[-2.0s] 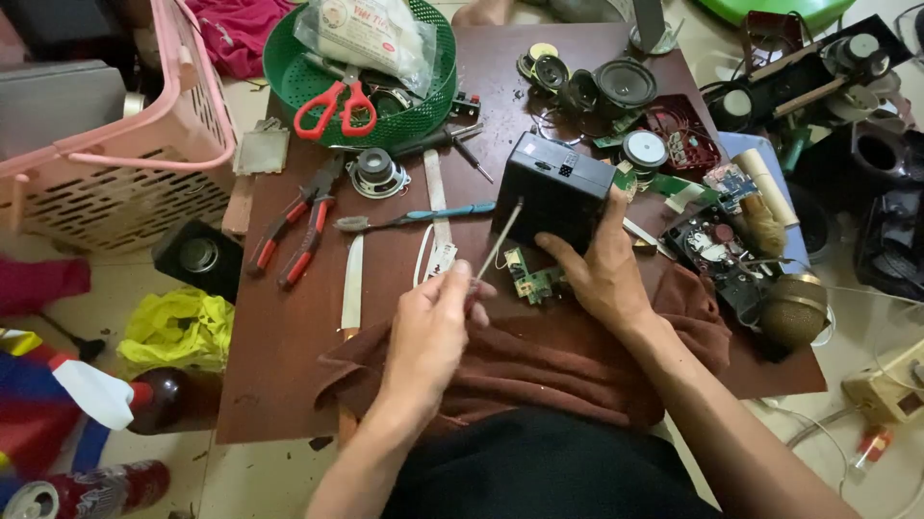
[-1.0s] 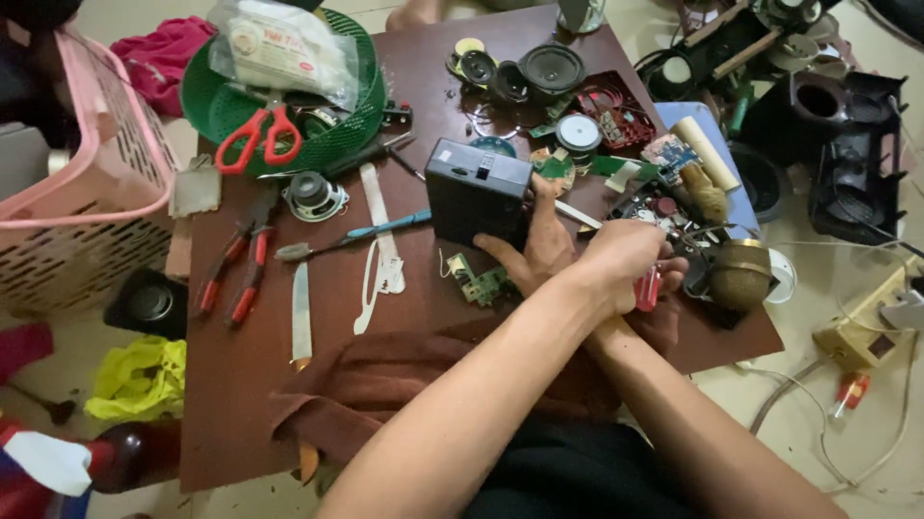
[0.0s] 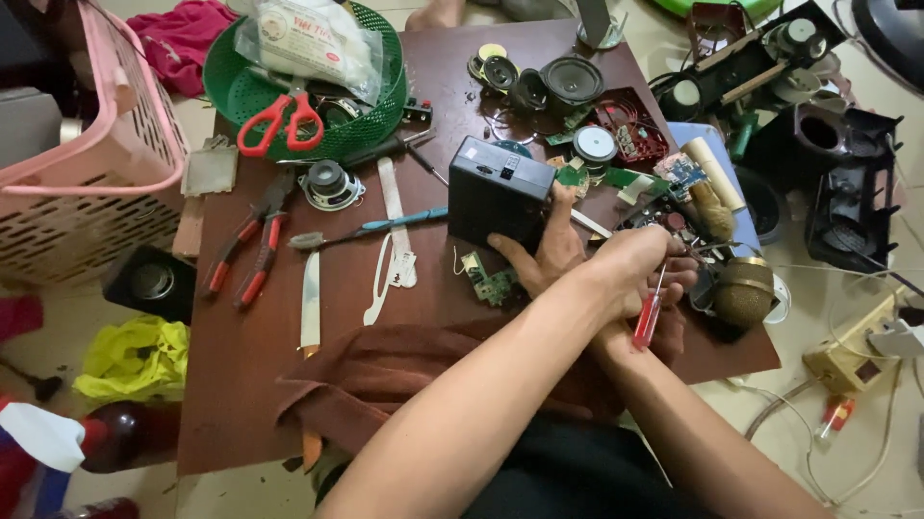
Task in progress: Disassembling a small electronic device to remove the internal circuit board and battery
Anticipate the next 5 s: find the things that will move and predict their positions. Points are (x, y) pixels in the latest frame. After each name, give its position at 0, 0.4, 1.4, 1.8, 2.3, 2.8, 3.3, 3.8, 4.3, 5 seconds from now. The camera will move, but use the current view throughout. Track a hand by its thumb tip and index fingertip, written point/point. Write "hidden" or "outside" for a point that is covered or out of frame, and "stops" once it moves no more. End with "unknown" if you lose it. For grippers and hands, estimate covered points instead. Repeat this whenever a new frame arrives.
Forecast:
black plastic radio case: (500, 195) (499, 196) (502, 203) (499, 206) (493, 206) (483, 203) (484, 199) (481, 201) (491, 239) (490, 237)
red-handled screwdriver: (653, 303) (642, 313) (281, 299) stops
small silvery razor blade: (403, 270) (403, 270) (403, 270) (405, 265) (397, 175) (431, 168) (432, 163) (418, 163) (435, 219) (437, 220)
left hand: (678, 246)/(681, 251) (673, 220)/(684, 240) (411, 281)/(390, 264) (410, 281)/(392, 267) (404, 186)/(406, 185) (423, 171)/(431, 170) (426, 166)/(427, 176) (417, 165)/(421, 169) (425, 226)/(429, 229) (425, 231)/(426, 236)
right hand: (495, 242)/(546, 187) (495, 244)/(550, 189) (492, 249)/(543, 200) (490, 254)/(537, 204) (494, 254)/(528, 190) (458, 238)/(474, 197) (466, 235)/(474, 197) (459, 236)/(489, 171) (493, 263)/(524, 215) (495, 263)/(525, 221)

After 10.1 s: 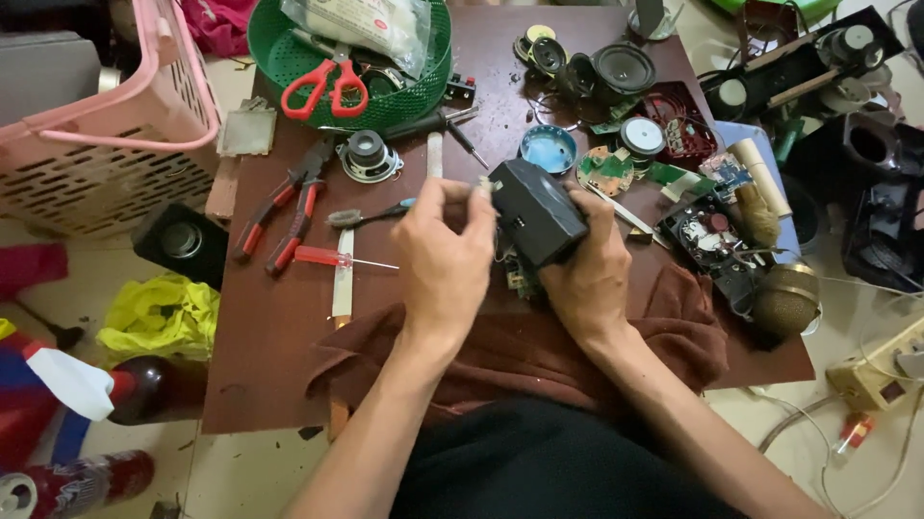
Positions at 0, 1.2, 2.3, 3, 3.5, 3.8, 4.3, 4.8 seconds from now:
small silvery razor blade: (485, 185) (489, 179) (495, 177) (497, 173) (494, 167) (501, 169) (497, 164) (505, 169)
left hand: (479, 192)/(480, 202) (487, 189)/(484, 196) (491, 185)/(488, 198) (494, 177)/(488, 189) (496, 175)/(493, 185) (502, 179)/(494, 184) (495, 171)/(491, 179) (501, 177)/(495, 186)

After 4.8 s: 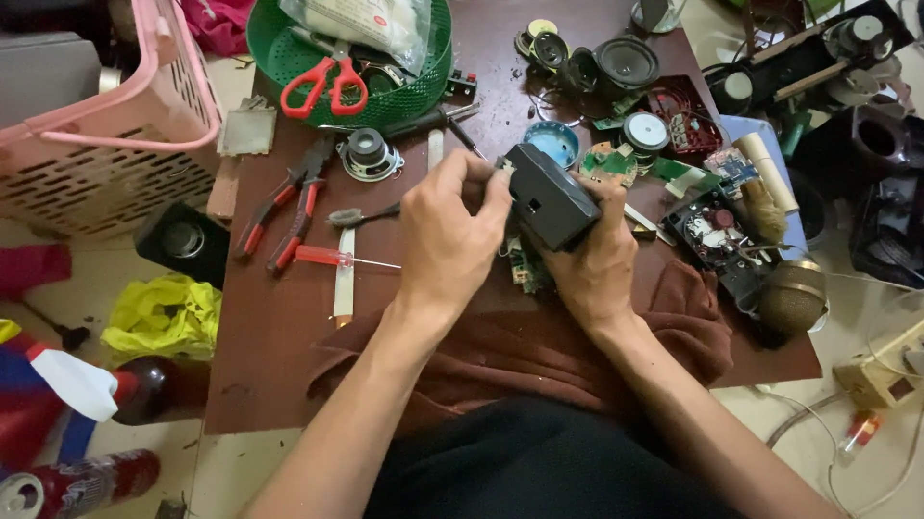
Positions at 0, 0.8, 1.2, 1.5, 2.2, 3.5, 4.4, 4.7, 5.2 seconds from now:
black plastic radio case: (552, 198) (549, 197) (540, 202) (559, 179) (576, 190) (541, 175) (530, 201) stops
small silvery razor blade: (505, 167) (502, 168) (471, 157) (482, 169) (534, 161) (476, 192) (468, 206) stops
left hand: (502, 176)/(496, 185) (498, 178)/(495, 187) (468, 158)/(465, 165) (475, 172)/(472, 174) (532, 168)/(520, 172) (481, 203)/(486, 215) (466, 211)/(472, 219) stops
right hand: (532, 225)/(582, 186) (534, 225)/(581, 188) (529, 229)/(575, 186) (528, 222)/(571, 167) (578, 236)/(570, 200) (517, 246)/(570, 138) (522, 268)/(558, 162) stops

